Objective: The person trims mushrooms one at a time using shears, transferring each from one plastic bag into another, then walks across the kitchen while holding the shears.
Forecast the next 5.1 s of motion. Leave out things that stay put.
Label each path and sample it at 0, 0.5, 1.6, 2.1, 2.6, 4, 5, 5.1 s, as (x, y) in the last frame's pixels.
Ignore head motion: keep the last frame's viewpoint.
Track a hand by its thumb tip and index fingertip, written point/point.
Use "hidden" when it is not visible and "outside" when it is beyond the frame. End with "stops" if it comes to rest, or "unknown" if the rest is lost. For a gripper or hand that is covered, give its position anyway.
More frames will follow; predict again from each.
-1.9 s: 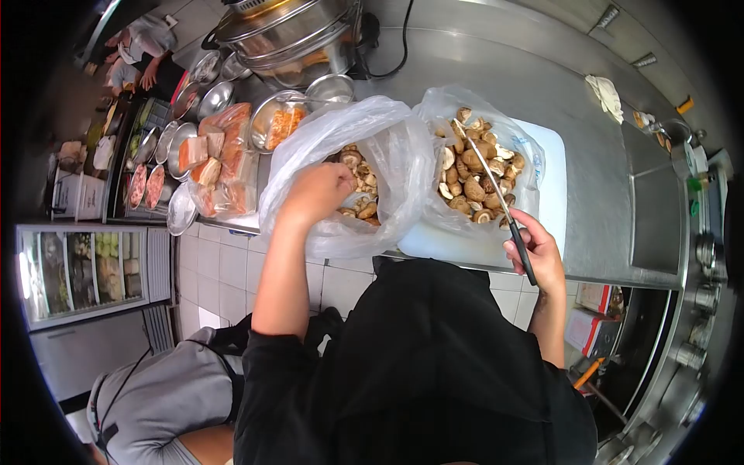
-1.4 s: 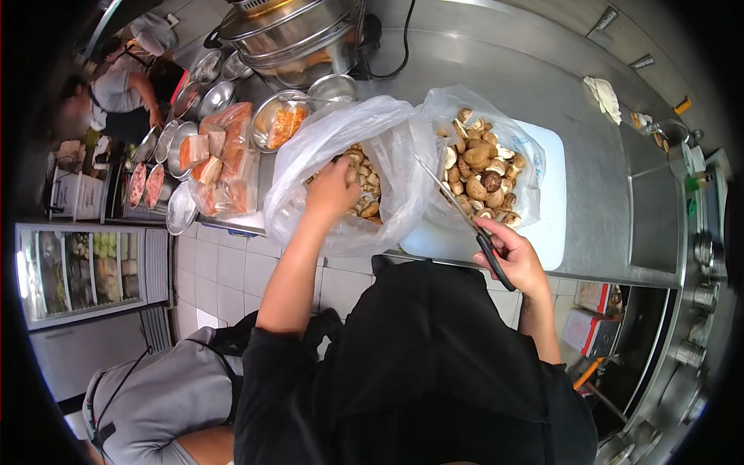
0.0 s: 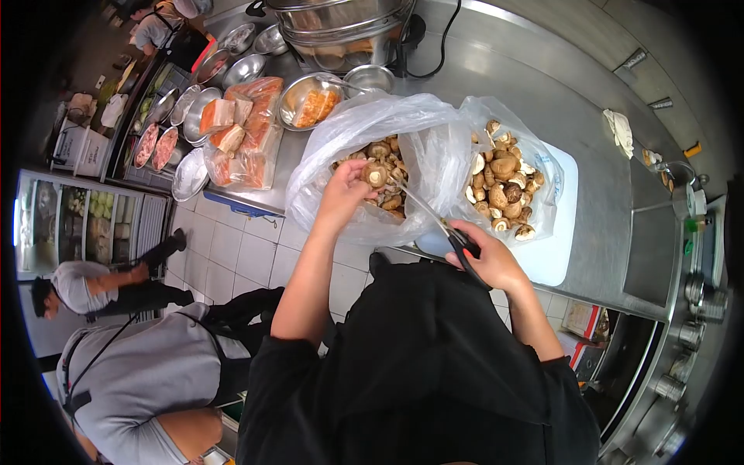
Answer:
kitchen shears with black and red handles: (445, 227) (449, 230) (562, 239) (598, 213) (598, 223) (451, 223) (433, 224) (433, 225)
brown shiitake mushroom: (375, 174) (403, 187) (432, 177) hidden hidden hidden hidden hidden
left hand: (368, 179)/(367, 159) (388, 190)/(407, 171) (446, 184)/(439, 162) (535, 212)/(541, 185) (543, 216)/(548, 191) (391, 197)/(390, 170) (380, 200)/(378, 174) (384, 204)/(382, 177)
right hand: (450, 253)/(454, 222) (454, 259)/(455, 225) (543, 250)/(565, 232) (580, 219)/(595, 209) (586, 226)/(597, 218) (463, 257)/(466, 223) (449, 253)/(448, 220) (451, 253)/(447, 220)

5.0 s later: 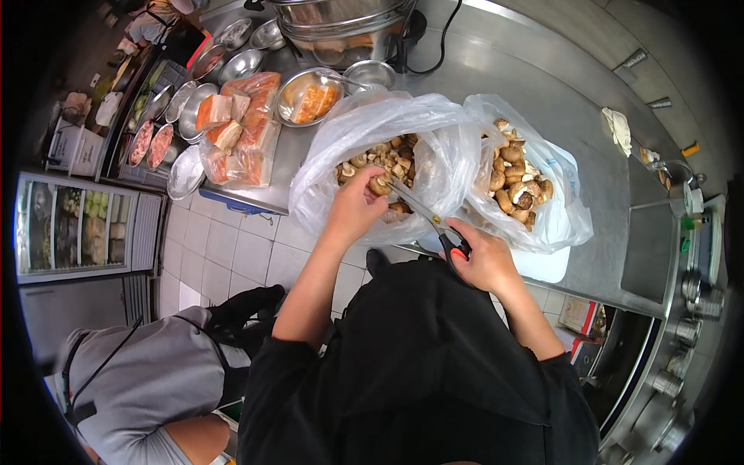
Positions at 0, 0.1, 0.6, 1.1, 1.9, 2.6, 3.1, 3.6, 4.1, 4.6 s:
kitchen shears with black and red handles: (437, 222) (437, 223) (447, 228) (444, 232) (562, 242) (548, 238) (506, 230) (461, 230) (437, 231) (448, 231)
brown shiitake mushroom: (380, 184) (382, 188) (376, 181) (397, 190) (531, 172) hidden hidden hidden hidden hidden
brown shiitake mushroom: hidden hidden hidden hidden hidden hidden (397, 210) (386, 184) (387, 198) (382, 188)
left hand: (383, 198)/(380, 171) (387, 201)/(385, 174) (374, 187)/(376, 167) (389, 196)/(397, 171) (535, 176)/(536, 159) (405, 177)/(401, 174) (394, 219)/(380, 210) (389, 195)/(387, 165) (393, 210)/(391, 181) (379, 201)/(381, 167)
right hand: (453, 251)/(452, 217) (455, 251)/(451, 218) (448, 252)/(449, 228) (453, 262)/(450, 231) (555, 261)/(562, 243) (547, 267)/(550, 233) (509, 264)/(509, 225) (474, 265)/(477, 228) (457, 261)/(452, 230) (458, 264)/(460, 233)

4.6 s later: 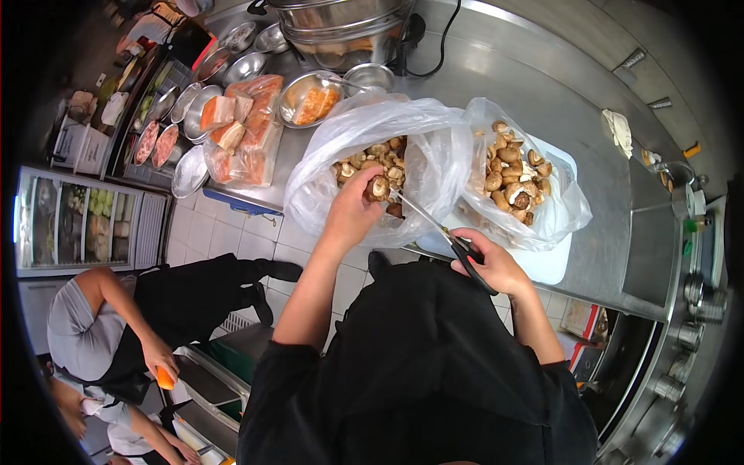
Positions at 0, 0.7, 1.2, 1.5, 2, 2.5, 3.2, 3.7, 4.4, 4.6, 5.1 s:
kitchen shears with black and red handles: (443, 230) (443, 223) (448, 216) (445, 225) (440, 232) (543, 237) (553, 232) (496, 226) (433, 224) (431, 223) (448, 229)
brown shiitake mushroom: (378, 187) (384, 186) (384, 186) (381, 184) (393, 191) (493, 175) hidden hidden hidden hidden hidden
brown shiitake mushroom: hidden hidden hidden hidden hidden hidden hidden hidden (381, 186) (382, 180) (396, 188)
left hand: (375, 200)/(377, 166) (392, 197)/(383, 166) (390, 200)/(386, 168) (377, 198)/(380, 162) (387, 202)/(400, 174) (494, 173)/(502, 163) (444, 160)/(441, 169) (379, 176)/(377, 152) (388, 198)/(386, 167) (385, 195)/(381, 164) (385, 201)/(397, 165)
right hand: (452, 262)/(455, 232) (457, 251)/(455, 221) (455, 247)/(457, 216) (453, 255)/(454, 225) (451, 259)/(447, 233) (533, 256)/(538, 234) (546, 254)/(552, 228) (494, 257)/(495, 221) (451, 252)/(447, 221) (444, 250)/(445, 221) (455, 259)/(455, 229)

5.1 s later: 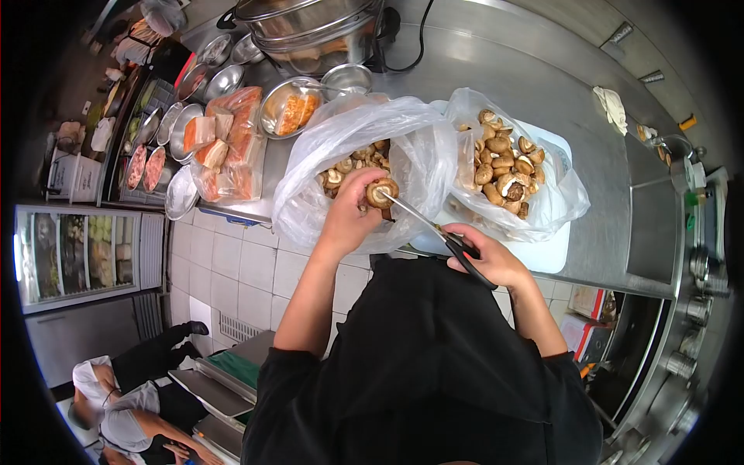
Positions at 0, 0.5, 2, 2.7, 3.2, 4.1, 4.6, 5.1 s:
kitchen shears with black and red handles: (438, 230) (436, 237) (611, 166) (606, 214) (640, 239) (403, 218) (390, 227) (413, 223)
clear plastic bag with blue print holding cut mushrooms: (510, 165) (510, 165) (517, 165) (528, 177) (522, 175) stops
left hand: (372, 207)/(380, 170) (381, 193)/(390, 175) (475, 94)/(455, 88) (511, 120)/(503, 94) (377, 193)/(369, 194) (322, 210)/(315, 183) (330, 207)/(332, 191) (329, 200)/(323, 177)
right hand: (448, 261)/(446, 229) (449, 265)/(447, 234) (594, 171)/(606, 159) (583, 224)/(603, 209) (629, 263)/(629, 225) (435, 243)/(415, 210) (421, 247)/(404, 217) (424, 254)/(419, 222)

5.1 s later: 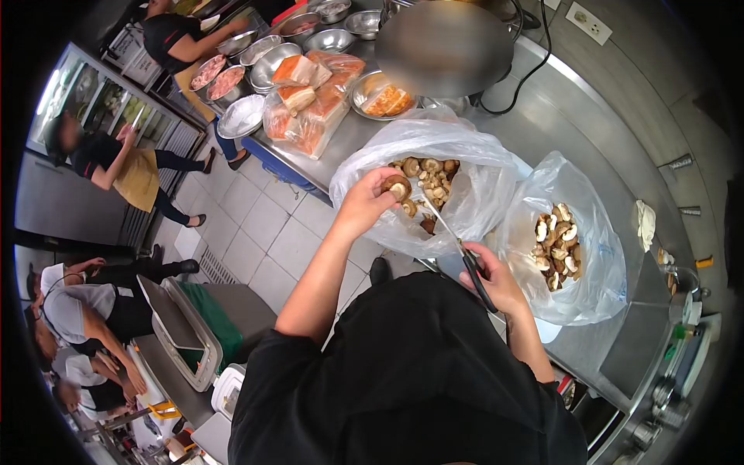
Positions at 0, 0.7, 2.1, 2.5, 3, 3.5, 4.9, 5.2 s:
kitchen shears with black and red handles: (459, 244) (451, 250) (492, 258) (480, 257) (467, 242) (467, 242) (473, 248) (464, 253)
brown shiitake mushroom: hidden hidden hidden (426, 179) (424, 183) (429, 189) (418, 187) (430, 197)
left hand: (396, 190)/(400, 169) (402, 197)/(414, 183) (409, 192)/(408, 179) (417, 174)/(421, 167) (421, 188)/(426, 166) (429, 201)/(430, 175) (417, 189)/(417, 175) (423, 193)/(433, 180)
right hand: (459, 275)/(464, 246) (453, 277)/(458, 248) (485, 290)/(497, 257) (480, 287)/(490, 255) (477, 275)/(481, 246) (475, 274)/(481, 243) (472, 269)/(473, 251) (464, 282)/(471, 254)

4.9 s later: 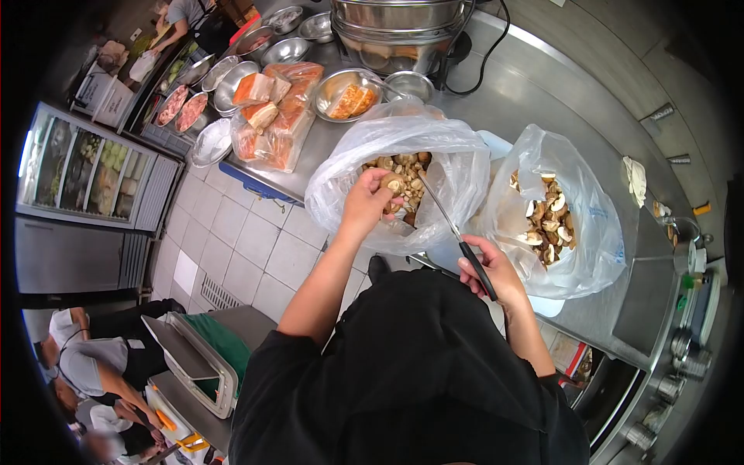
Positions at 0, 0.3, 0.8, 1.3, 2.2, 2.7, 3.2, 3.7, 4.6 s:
kitchen shears with black and red handles: (458, 236) (449, 242) (450, 250) (492, 271) (615, 270) (539, 271) (461, 237) (447, 238) (450, 250)
brown shiitake mushroom: (393, 184) (405, 192) (405, 194) (392, 177) hidden hidden hidden hidden hidden
brown shiitake mushroom: hidden hidden hidden hidden hidden hidden (409, 182) (408, 193) (411, 200)
left hand: (392, 185)/(390, 172) (397, 189)/(405, 174) (396, 193)/(409, 180) (386, 185)/(393, 168) (552, 227)/(553, 222) (404, 198)/(398, 179) (403, 169)/(417, 166) (407, 184)/(417, 183) (401, 203)/(422, 190)
right hand: (460, 258)/(459, 239) (454, 272)/(457, 242) (451, 275)/(453, 248) (494, 300)/(495, 265) (599, 289)/(608, 266) (527, 310)/(537, 258) (475, 269)/(477, 236) (458, 267)/(461, 236) (456, 278)/(457, 250)

